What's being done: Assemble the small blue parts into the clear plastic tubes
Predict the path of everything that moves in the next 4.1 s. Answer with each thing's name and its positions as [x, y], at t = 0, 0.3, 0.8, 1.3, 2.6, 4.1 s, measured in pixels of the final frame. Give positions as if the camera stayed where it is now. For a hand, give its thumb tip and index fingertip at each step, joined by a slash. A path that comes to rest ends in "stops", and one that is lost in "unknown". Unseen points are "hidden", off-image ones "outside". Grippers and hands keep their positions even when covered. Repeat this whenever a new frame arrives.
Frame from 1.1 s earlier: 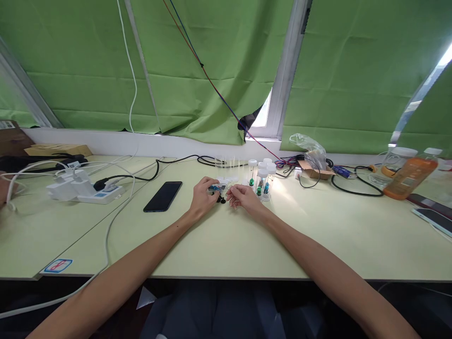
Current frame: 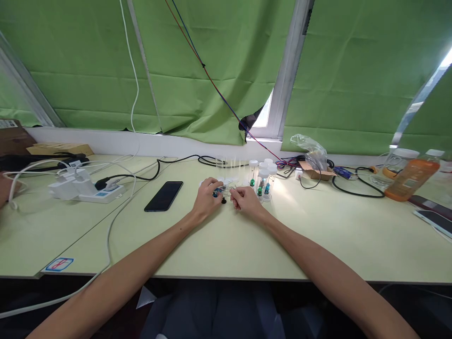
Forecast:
stick assembly with blue beads and white base: [217, 191] [217, 191] [217, 192] [218, 193] [229, 196] [231, 194]
left hand: [219, 192]/[225, 186] [218, 191]/[224, 185] [219, 191]/[226, 187] [219, 192]/[227, 188] [236, 191]/[232, 188] [236, 193]/[232, 188]
right hand: [228, 189]/[233, 202] [227, 188]/[232, 201] [227, 191]/[230, 201] [226, 193]/[231, 203] [241, 195]/[236, 192] [236, 196]/[235, 194]

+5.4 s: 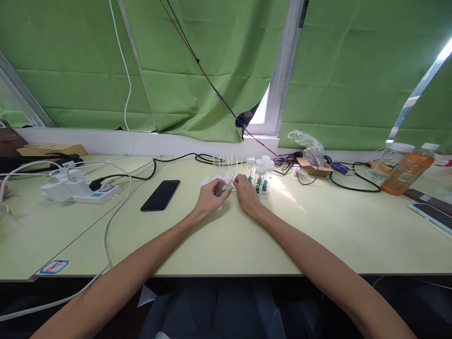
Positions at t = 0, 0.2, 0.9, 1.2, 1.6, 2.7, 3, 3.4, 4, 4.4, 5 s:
stick assembly with blue beads and white base: [224, 190] [223, 191] [222, 193] [223, 194] [223, 194] [214, 185] [224, 190] [229, 189] stops
left hand: [231, 189]/[226, 188] [230, 190]/[226, 190] [228, 192]/[224, 193] [228, 195]/[225, 193] [229, 194]/[226, 191] [224, 179]/[219, 178] [230, 186]/[225, 183] [233, 191]/[230, 184] [221, 188]/[222, 179] [200, 184]/[205, 181] [205, 186]/[203, 187]
right hand: [236, 182]/[234, 184] [238, 178]/[235, 181] [241, 176]/[235, 171] [244, 174]/[238, 171] [240, 177]/[234, 173] [237, 185]/[234, 180] [238, 196]/[235, 191] [242, 194]/[236, 192] [229, 183]/[236, 167] [228, 192]/[234, 171] [227, 192]/[232, 175]

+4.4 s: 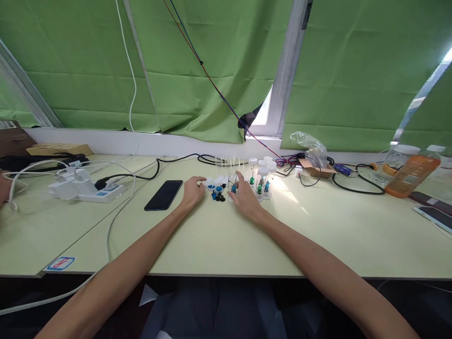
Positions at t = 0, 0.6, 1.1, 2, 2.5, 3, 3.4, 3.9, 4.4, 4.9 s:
white plastic cap: [208, 182] [208, 182] [211, 178] [211, 177] [214, 176] stops
left hand: [202, 184]/[207, 181] [207, 186]/[205, 188] [214, 180]/[211, 170] [215, 181]/[213, 170] [216, 182]/[217, 169] [221, 178]/[219, 172] [222, 179]/[221, 175] stops
right hand: [230, 192]/[236, 172] [230, 193]/[234, 175] [232, 186]/[231, 177] [224, 192]/[223, 185] [225, 194]/[226, 184] [227, 196]/[227, 186] stops

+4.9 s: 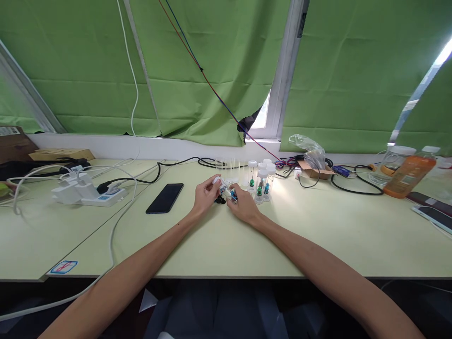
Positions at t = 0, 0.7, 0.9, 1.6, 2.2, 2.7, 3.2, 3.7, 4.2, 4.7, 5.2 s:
stick assembly with blue beads and white base: [233, 195] [232, 195] [233, 193] [222, 189] [222, 193] [225, 199] stops
white plastic cap: [217, 181] [217, 180] [217, 178] [215, 167] [237, 180] [243, 187] stops
left hand: [223, 180]/[223, 177] [224, 180]/[223, 178] [228, 183]/[222, 177] [223, 178]/[222, 182] [234, 190]/[232, 187] [237, 197]/[237, 191] [237, 199]/[236, 194] [237, 200]/[236, 195] [238, 200]/[236, 199] stops
right hand: [228, 199]/[228, 190] [227, 198]/[228, 191] [227, 197]/[227, 189] [225, 191]/[227, 180] [233, 184]/[237, 173] [234, 182]/[236, 188] [237, 183]/[240, 192] [238, 184]/[240, 193] stops

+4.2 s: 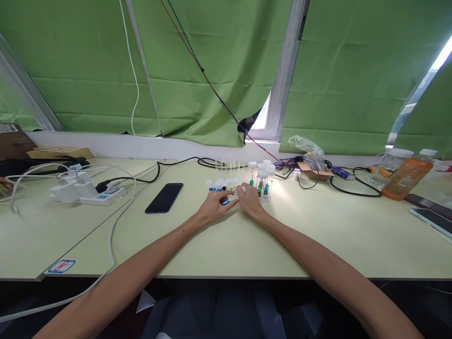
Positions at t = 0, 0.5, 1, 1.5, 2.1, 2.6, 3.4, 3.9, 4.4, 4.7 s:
white plastic cap: [243, 189] [243, 190] [244, 190] [244, 190] [244, 190] [241, 186] [233, 177] stops
left hand: [237, 201]/[235, 199] [238, 200]/[236, 199] [238, 201]/[236, 199] [238, 201]/[235, 202] [239, 201]/[237, 199] [235, 195]/[237, 194] [230, 184]/[232, 193] [230, 184]/[231, 191] [233, 189]/[231, 187] [234, 189]/[231, 187]
right hand: [239, 186]/[242, 195] [240, 186]/[241, 194] [241, 186]/[242, 194] [241, 187]/[243, 195] [241, 186]/[243, 194] [232, 188]/[237, 182] [229, 189]/[236, 175] stops

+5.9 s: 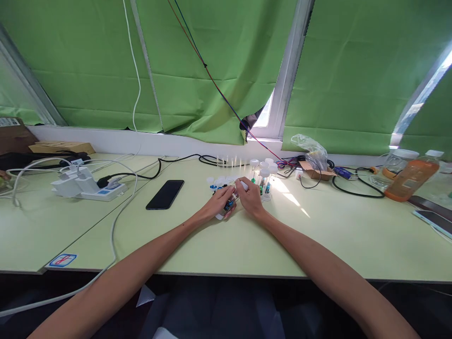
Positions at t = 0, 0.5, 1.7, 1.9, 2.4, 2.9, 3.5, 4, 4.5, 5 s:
white plastic cap: [244, 186] [244, 185] [245, 185] [245, 185] [245, 185] [242, 185] [240, 180] [237, 179] [244, 186] [243, 186]
right hand: [238, 181]/[235, 187] [238, 181]/[238, 190] [240, 180]/[238, 188] [240, 180]/[239, 188] [240, 180]/[238, 187] [240, 180]/[237, 187] [234, 183]/[239, 174] [233, 183]/[235, 176] [237, 182]/[238, 189] [239, 182]/[241, 190]

